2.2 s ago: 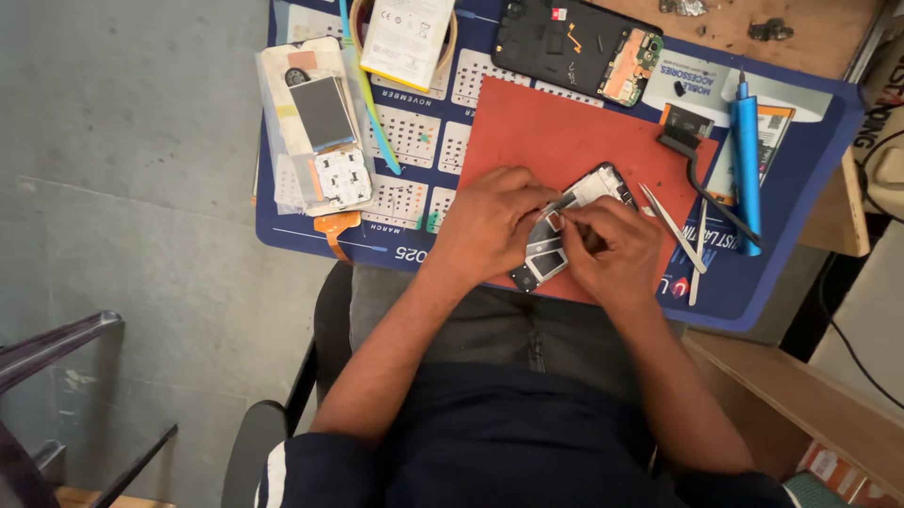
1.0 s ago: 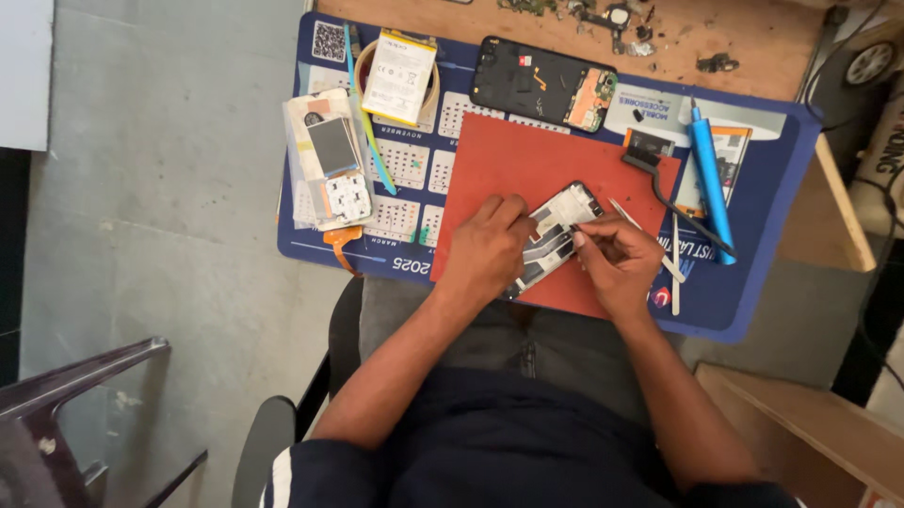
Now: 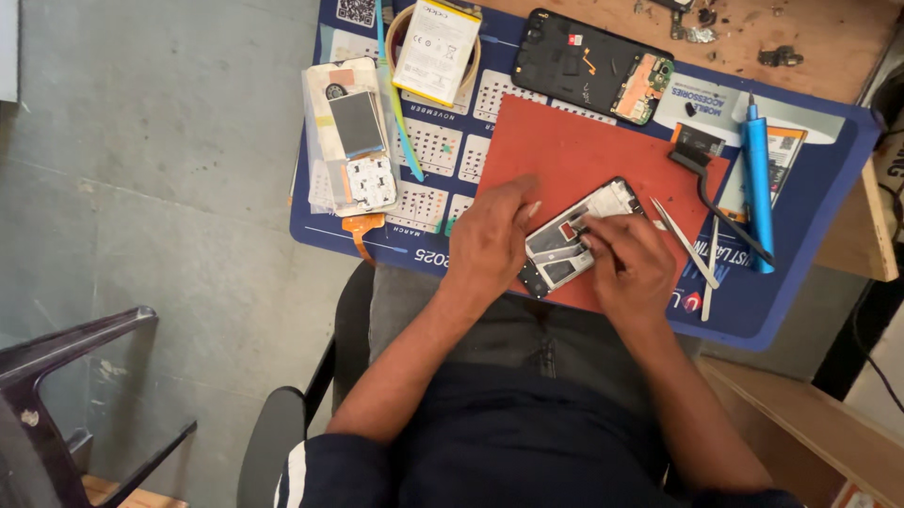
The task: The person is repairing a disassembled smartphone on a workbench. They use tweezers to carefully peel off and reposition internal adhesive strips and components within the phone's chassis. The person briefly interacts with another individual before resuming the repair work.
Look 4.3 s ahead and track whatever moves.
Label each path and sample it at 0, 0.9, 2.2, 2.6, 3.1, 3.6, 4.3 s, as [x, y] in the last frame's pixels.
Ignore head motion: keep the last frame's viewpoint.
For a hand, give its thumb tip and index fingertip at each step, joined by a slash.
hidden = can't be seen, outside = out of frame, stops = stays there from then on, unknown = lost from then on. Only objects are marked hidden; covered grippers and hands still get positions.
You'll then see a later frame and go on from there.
smartphone chassis frame: [581, 237] [583, 246] [585, 252] [585, 254] [585, 254] [587, 256] [594, 261]
small thin metal blade: [581, 233] [564, 241] [564, 246] [570, 253] [575, 256] [581, 254] [600, 260]
left hand: [536, 204]/[534, 188] [549, 250]/[550, 229] [546, 247]/[553, 237] [546, 248]/[553, 237] [547, 247]/[554, 237] [545, 251]/[556, 240] [568, 267]/[578, 257]
right hand: [587, 234]/[585, 218] [573, 242]/[571, 232] [569, 254]/[572, 247] [572, 259]/[576, 255] [574, 269]/[581, 265] [580, 260]/[587, 261] [605, 263]/[607, 262]

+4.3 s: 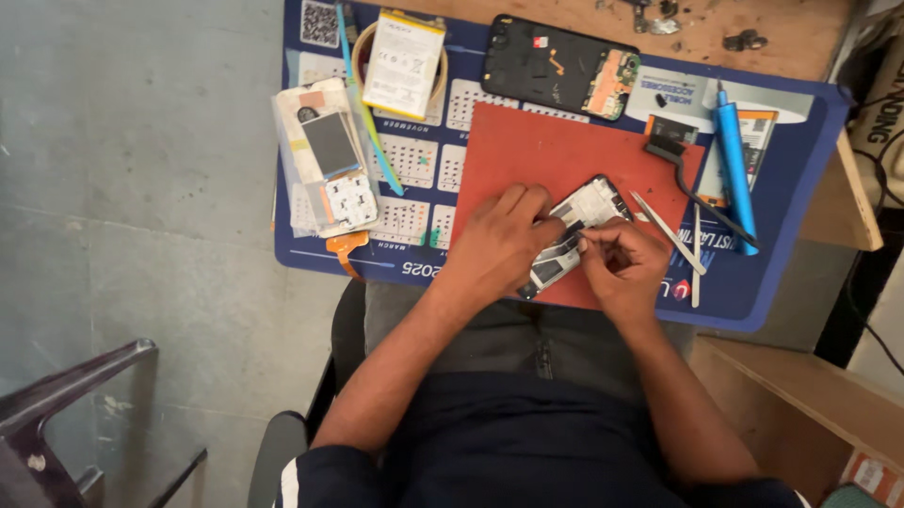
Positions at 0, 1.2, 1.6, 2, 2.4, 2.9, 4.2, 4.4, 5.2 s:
smartphone chassis frame: [571, 237] [574, 243] [574, 244] [571, 243] [571, 245] [569, 249] [577, 260] stops
small thin metal blade: [578, 236] [570, 239] [559, 233] [556, 232] [556, 234] [559, 237] [594, 246] stops
left hand: [544, 245]/[553, 235] [550, 229]/[555, 222] [535, 246]/[554, 219] [539, 241]/[549, 217] [536, 247]/[548, 226] [536, 253]/[552, 239] [544, 270]/[563, 261] [548, 271]/[557, 264] [562, 265]/[569, 257]
right hand: [583, 238]/[584, 236] [577, 245]/[577, 233] [568, 237]/[568, 230] [566, 237]/[565, 231] [566, 240]/[565, 232] [568, 244]/[567, 240] [602, 252]/[599, 247] stops

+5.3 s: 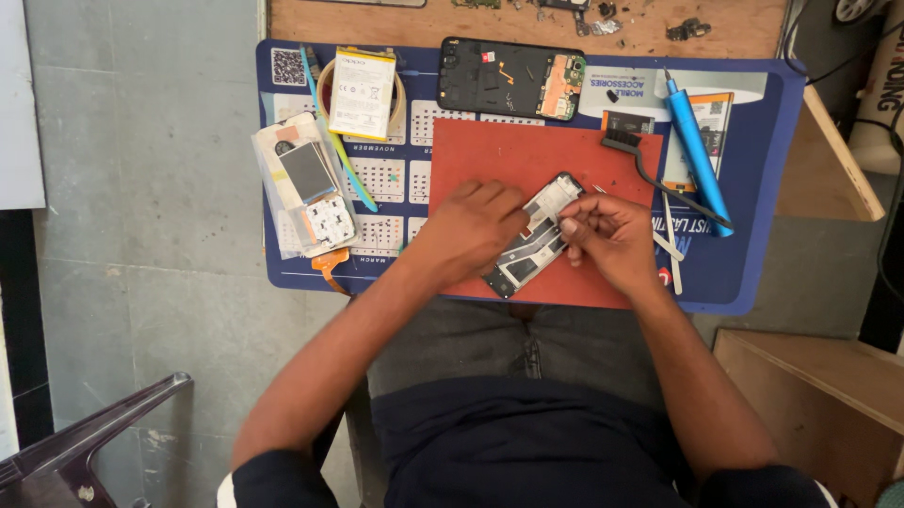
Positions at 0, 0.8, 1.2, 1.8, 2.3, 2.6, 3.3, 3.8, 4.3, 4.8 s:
small thin metal blade: [557, 217] [516, 221] [513, 220] [535, 217] [554, 216] [558, 217] [555, 219] [558, 220] [569, 219] [539, 239]
left hand: [513, 239]/[521, 223] [494, 224]/[505, 205] [492, 228]/[507, 206] [492, 231]/[507, 212] [509, 238]/[519, 231] [515, 227]/[519, 227] [507, 209]/[505, 209] [506, 213]/[478, 171] [541, 274]/[515, 216] [538, 272]/[517, 217]
right hand: [565, 221]/[562, 216] [526, 223]/[523, 218] [527, 220]/[519, 214] [540, 223]/[526, 222] [559, 215]/[561, 213] [563, 216]/[566, 214] [560, 220]/[562, 220] [563, 222]/[565, 220] [574, 221]/[575, 217] [546, 240]/[547, 232]

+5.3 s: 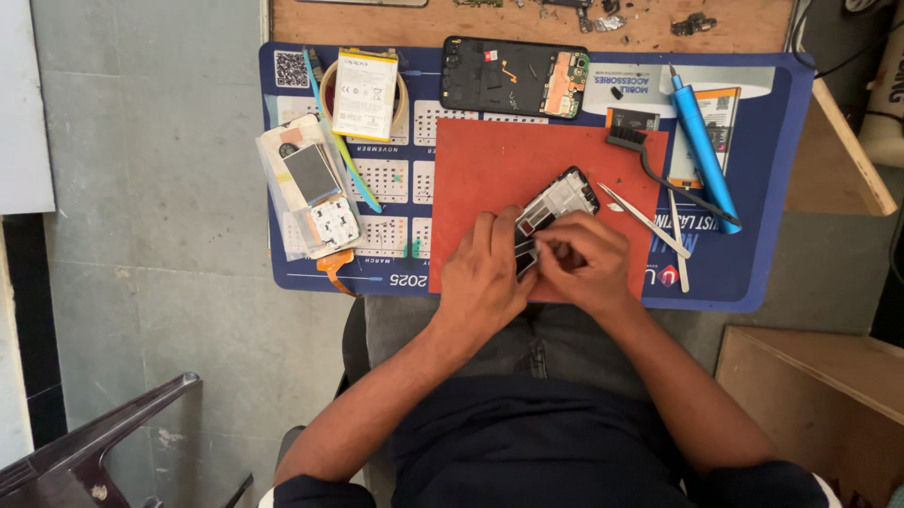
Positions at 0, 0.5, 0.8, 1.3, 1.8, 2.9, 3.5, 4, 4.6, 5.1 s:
small thin metal blade: [534, 238] [537, 233] [532, 234] [530, 236] [523, 237] [530, 234] [544, 223] [553, 219] stops
left hand: [534, 267]/[517, 208] [536, 271]/[514, 209] [535, 272]/[513, 210] [534, 267]/[514, 209] [532, 271]/[511, 210] [536, 272]/[510, 210] [532, 265]/[501, 214] [508, 239]/[516, 228] [498, 213]/[499, 207] [509, 262]/[474, 204]
right hand: [541, 241]/[541, 233] [543, 236]/[543, 225] [540, 238]/[539, 226] [537, 242]/[535, 232] [530, 244]/[530, 235] [538, 243]/[534, 230] [551, 227]/[550, 218] [562, 223]/[561, 218] [563, 223]/[560, 218] [556, 227]/[555, 220]

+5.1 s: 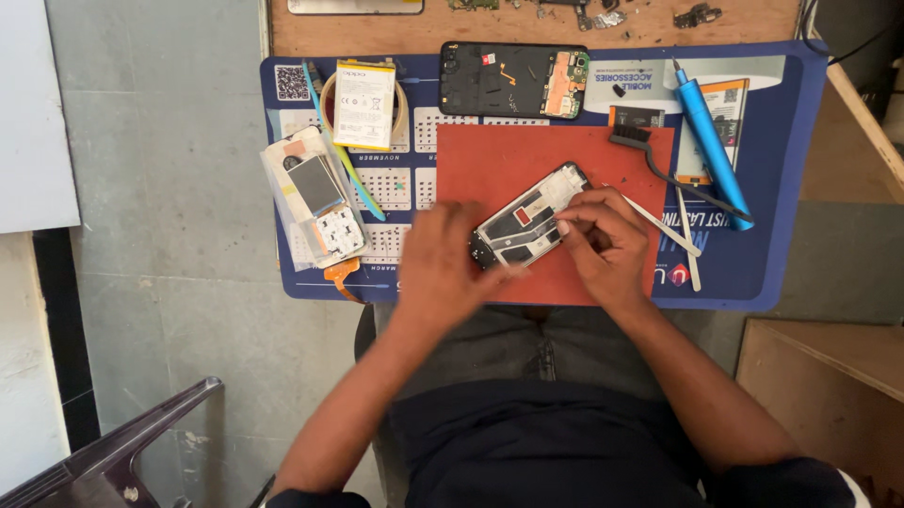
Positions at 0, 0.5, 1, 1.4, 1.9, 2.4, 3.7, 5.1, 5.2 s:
smartphone chassis frame: [531, 219] [535, 255] [528, 254] [527, 254] [529, 256] [529, 255] [542, 261] stops
small thin metal blade: [555, 217] [541, 240] [533, 242] [531, 245] [535, 249] [543, 249] [564, 237] [582, 227] hidden
left hand: [512, 260]/[474, 203] [495, 272]/[516, 199] [493, 273]/[506, 196] [493, 273]/[506, 198] [492, 274]/[505, 200] [499, 285]/[505, 229] [527, 255]/[535, 248] [529, 235]/[529, 224] [530, 235]/[527, 228]
right hand: [560, 224]/[559, 217] [551, 246]/[550, 237] [541, 246]/[539, 240] [542, 252]/[535, 241] [544, 253]/[539, 248] [553, 255]/[546, 245] [572, 241]/[571, 237] [591, 231]/[588, 227] [601, 224]/[596, 222]

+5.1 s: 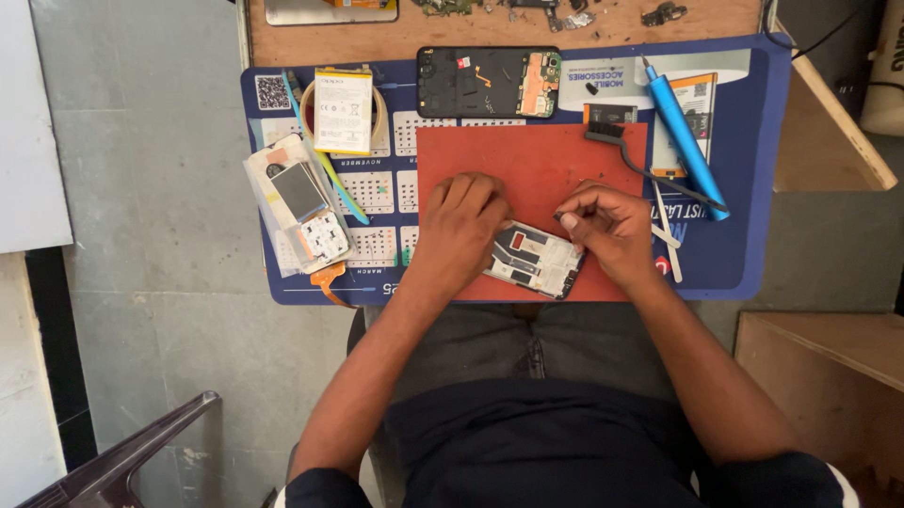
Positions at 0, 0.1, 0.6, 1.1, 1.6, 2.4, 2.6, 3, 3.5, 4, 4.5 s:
smartphone chassis frame: [520, 255] [521, 253] [514, 213] [389, 238] [421, 233] [466, 250] stops
left hand: [505, 223]/[504, 212] [506, 224]/[502, 216] [442, 198]/[441, 210] [450, 224]/[457, 235] [465, 223]/[495, 242] [480, 233]/[535, 260] [477, 232]/[536, 262] [480, 241]/[535, 269] [489, 243]/[535, 277] [490, 234]/[536, 279] [495, 243]/[547, 268]
right hand: [565, 217]/[562, 214] [574, 211]/[570, 209] [598, 198]/[598, 195] [579, 203]/[579, 198] stops

